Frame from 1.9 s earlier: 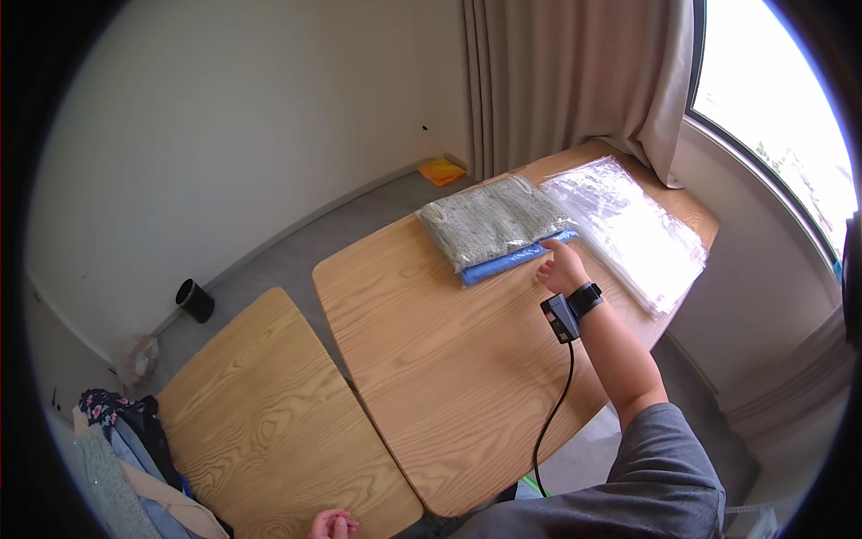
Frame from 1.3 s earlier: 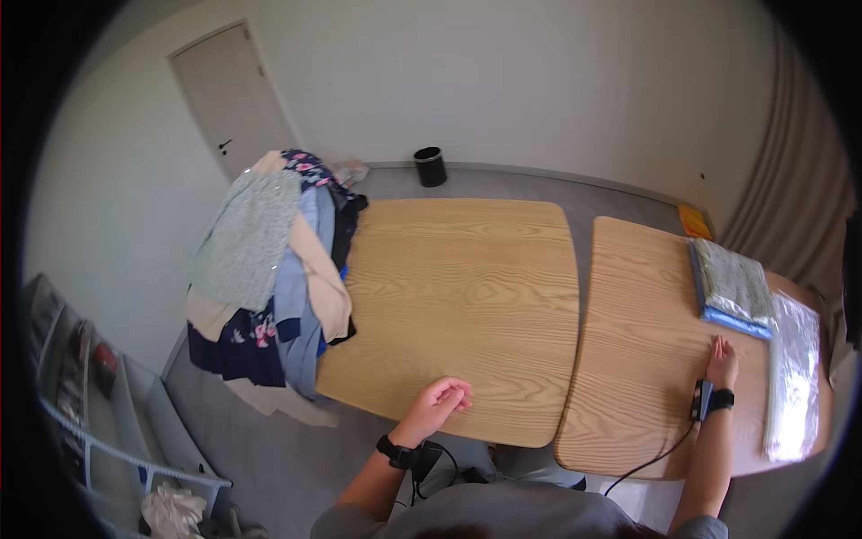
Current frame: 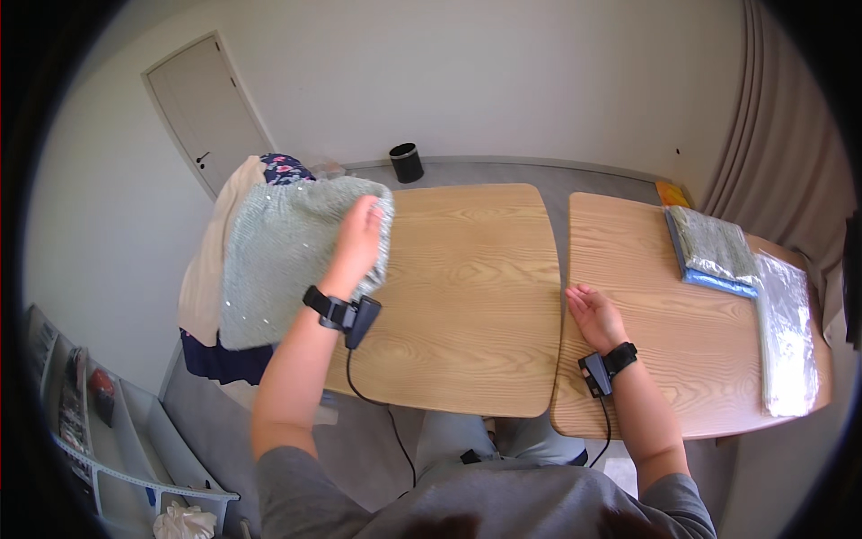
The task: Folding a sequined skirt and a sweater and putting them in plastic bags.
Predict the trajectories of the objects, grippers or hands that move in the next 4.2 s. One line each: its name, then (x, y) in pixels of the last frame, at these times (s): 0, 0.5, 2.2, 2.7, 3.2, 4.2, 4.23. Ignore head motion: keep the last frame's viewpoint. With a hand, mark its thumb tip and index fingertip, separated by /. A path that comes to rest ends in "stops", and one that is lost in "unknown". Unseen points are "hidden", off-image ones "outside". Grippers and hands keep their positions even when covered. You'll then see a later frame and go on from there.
pale green sequined tweed skirt: (299, 256) (491, 351) (497, 347) (498, 345) (490, 350) stops
left hand: (379, 208)/(378, 201) (464, 314)/(462, 294) (418, 266)/(414, 270) (390, 317)/(399, 297) (466, 398)/(486, 347) (449, 436)/(481, 402) (449, 436)/(480, 401)
right hand: (584, 294)/(579, 286) (562, 302)/(544, 307) (570, 282)/(582, 281) (590, 328)/(583, 306) (505, 380)/(515, 324) stops

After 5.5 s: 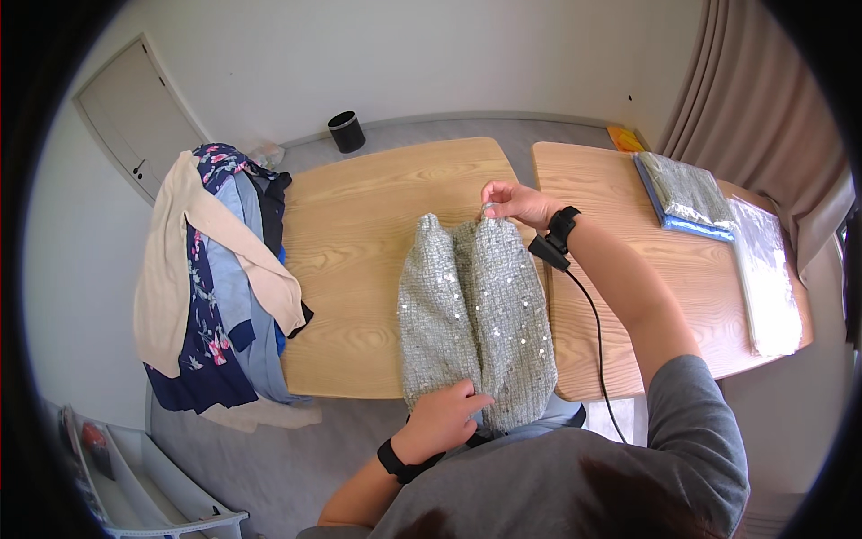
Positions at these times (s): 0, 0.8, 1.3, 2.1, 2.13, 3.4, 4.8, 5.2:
pale green sequined tweed skirt: (475, 321) (476, 331) (483, 332) (482, 330) (481, 330) (480, 325) (472, 317) (467, 351)
left hand: (469, 418)/(490, 404) (447, 264)/(427, 239) (480, 286)/(478, 249) (442, 428)/(447, 387) (439, 430)/(448, 391) (444, 400)/(453, 369) (402, 392)/(434, 364) (409, 423)/(427, 396)
right hand: (484, 216)/(482, 205) (487, 227)/(498, 212) (482, 226)/(489, 211) (468, 232)/(476, 220) (467, 231)/(476, 220) (468, 226)/(474, 217) (565, 403)/(519, 385) (550, 425)/(528, 405)

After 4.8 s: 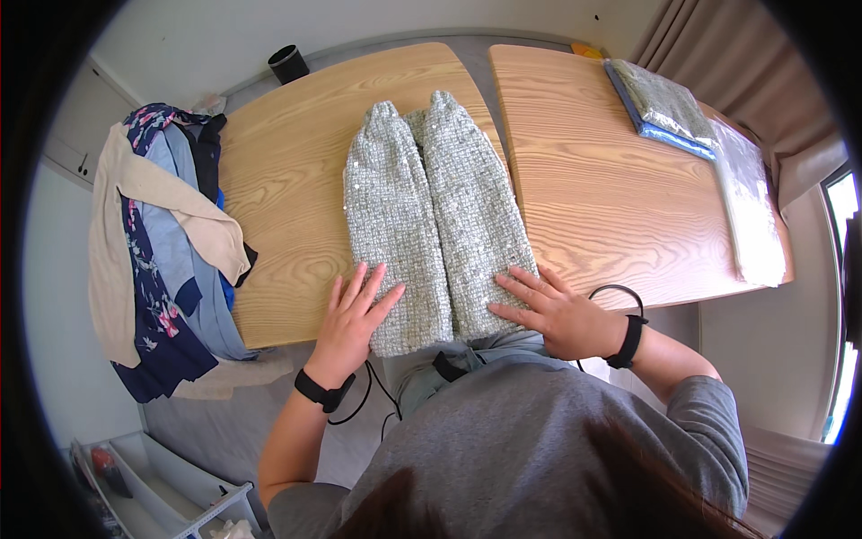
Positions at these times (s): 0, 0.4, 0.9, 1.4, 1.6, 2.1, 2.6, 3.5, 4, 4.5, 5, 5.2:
pale green sequined tweed skirt: (434, 229) (430, 267) (428, 256) (427, 264) (430, 269) (428, 249) (432, 226) (421, 214) (419, 184) (424, 177) (458, 208) (458, 208)
left hand: (364, 324)/(395, 288) (377, 359)/(391, 325) (374, 327)/(407, 322) (376, 330)/(403, 321) (376, 332)/(404, 322) (365, 284)/(385, 268) (362, 232)/(372, 228) (345, 197)/(354, 188) (350, 157)/(347, 159) (364, 145)/(368, 135) (384, 262)/(408, 237) (564, 321)/(567, 305)
right hand: (547, 322)/(494, 304) (533, 347)/(507, 326) (522, 301)/(477, 290) (543, 330)/(519, 311) (530, 311)/(500, 292) (510, 295)/(486, 280) (514, 240)/(493, 229) (465, 167)/(453, 160) (471, 134)/(472, 140) (480, 141)/(469, 130) (561, 207)/(536, 182) (569, 171)/(553, 148)

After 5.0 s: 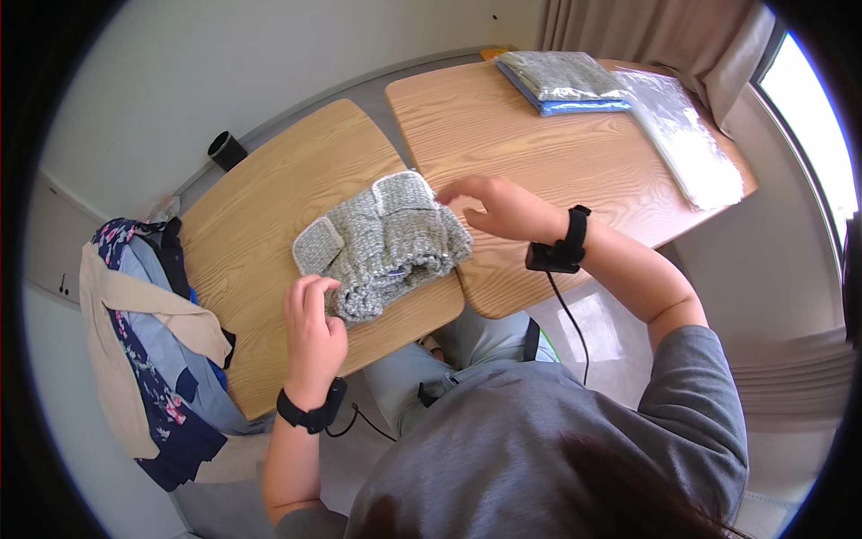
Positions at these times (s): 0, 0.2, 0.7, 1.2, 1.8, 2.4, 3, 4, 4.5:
pale green sequined tweed skirt: (382, 245) (382, 245) (382, 245) (382, 245) (364, 252) (365, 250) (370, 262) (382, 308) (387, 298)
left hand: (331, 317)/(342, 290) (505, 318)/(506, 302) (535, 281)/(539, 304) (587, 349)/(558, 353) (358, 327)/(356, 265) (363, 337)/(354, 274) (311, 300)/(306, 259) (330, 306)/(316, 281) (326, 270)/(316, 261)
right hand: (470, 216)/(439, 202) (459, 181)/(438, 166) (526, 202)/(509, 199) (420, 98)/(416, 102) (440, 276)/(385, 239) (455, 267)/(404, 238) (440, 237)/(398, 197) (399, 255)/(391, 227) (390, 230)/(391, 211)

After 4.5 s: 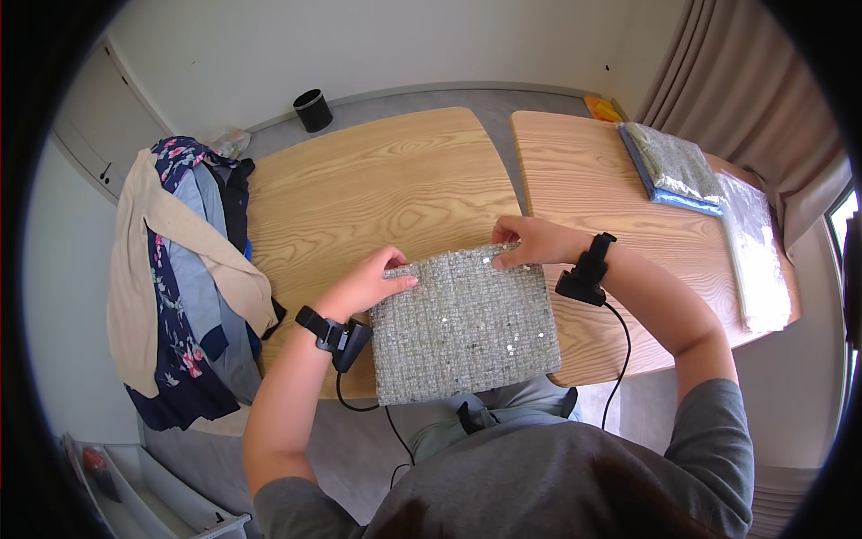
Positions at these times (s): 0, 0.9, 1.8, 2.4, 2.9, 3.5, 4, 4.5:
pale green sequined tweed skirt: (465, 326) (468, 343) (449, 295) (456, 305) (455, 308) (452, 311) (448, 302) (447, 315)
clear plastic bag: hidden hidden hidden (778, 267) (763, 257) (767, 258) (684, 219) (500, 232)
left hand: (415, 279)/(403, 263) (417, 316)/(416, 274) (441, 383)/(443, 329) (441, 379)/(413, 336) (442, 378)/(407, 340) (437, 382)/(405, 344) (430, 377)/(403, 338) (433, 395)/(399, 354)
right hand: (496, 264)/(497, 243) (510, 297)/(502, 266) (517, 336)/(481, 301) (736, 307)/(733, 299) (748, 284)/(753, 282) (760, 265)/(759, 268) (625, 224)/(624, 228) (552, 239)/(544, 240)

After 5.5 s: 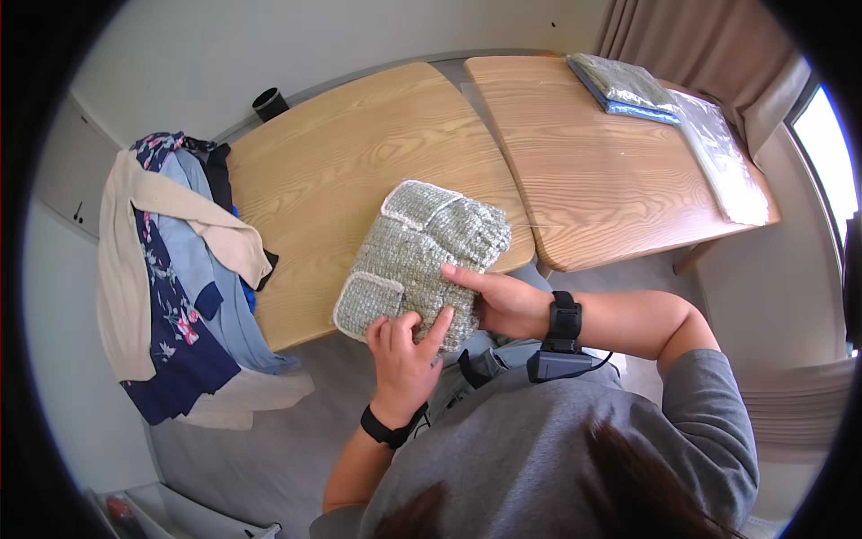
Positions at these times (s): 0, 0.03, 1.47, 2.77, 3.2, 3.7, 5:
pale green sequined tweed skirt: (420, 264) (420, 263) (717, 233) (624, 241) (609, 247) (611, 202) (566, 187)
clear plastic bag: (451, 168) (451, 168) (543, 177) (529, 132) (529, 134) (523, 138) (500, 140)
left hand: (434, 347)/(446, 310) (436, 348)/(449, 311) (561, 254)/(558, 210) (541, 199)/(563, 161) (541, 202)/(561, 160) (541, 211)/(567, 167) (602, 293)/(594, 257)
right hand: (448, 267)/(428, 272) (443, 268)/(423, 271) (737, 262)/(724, 242) (672, 253)/(640, 243) (648, 235)/(622, 236) (649, 197)/(628, 192) (598, 191)/(574, 187)

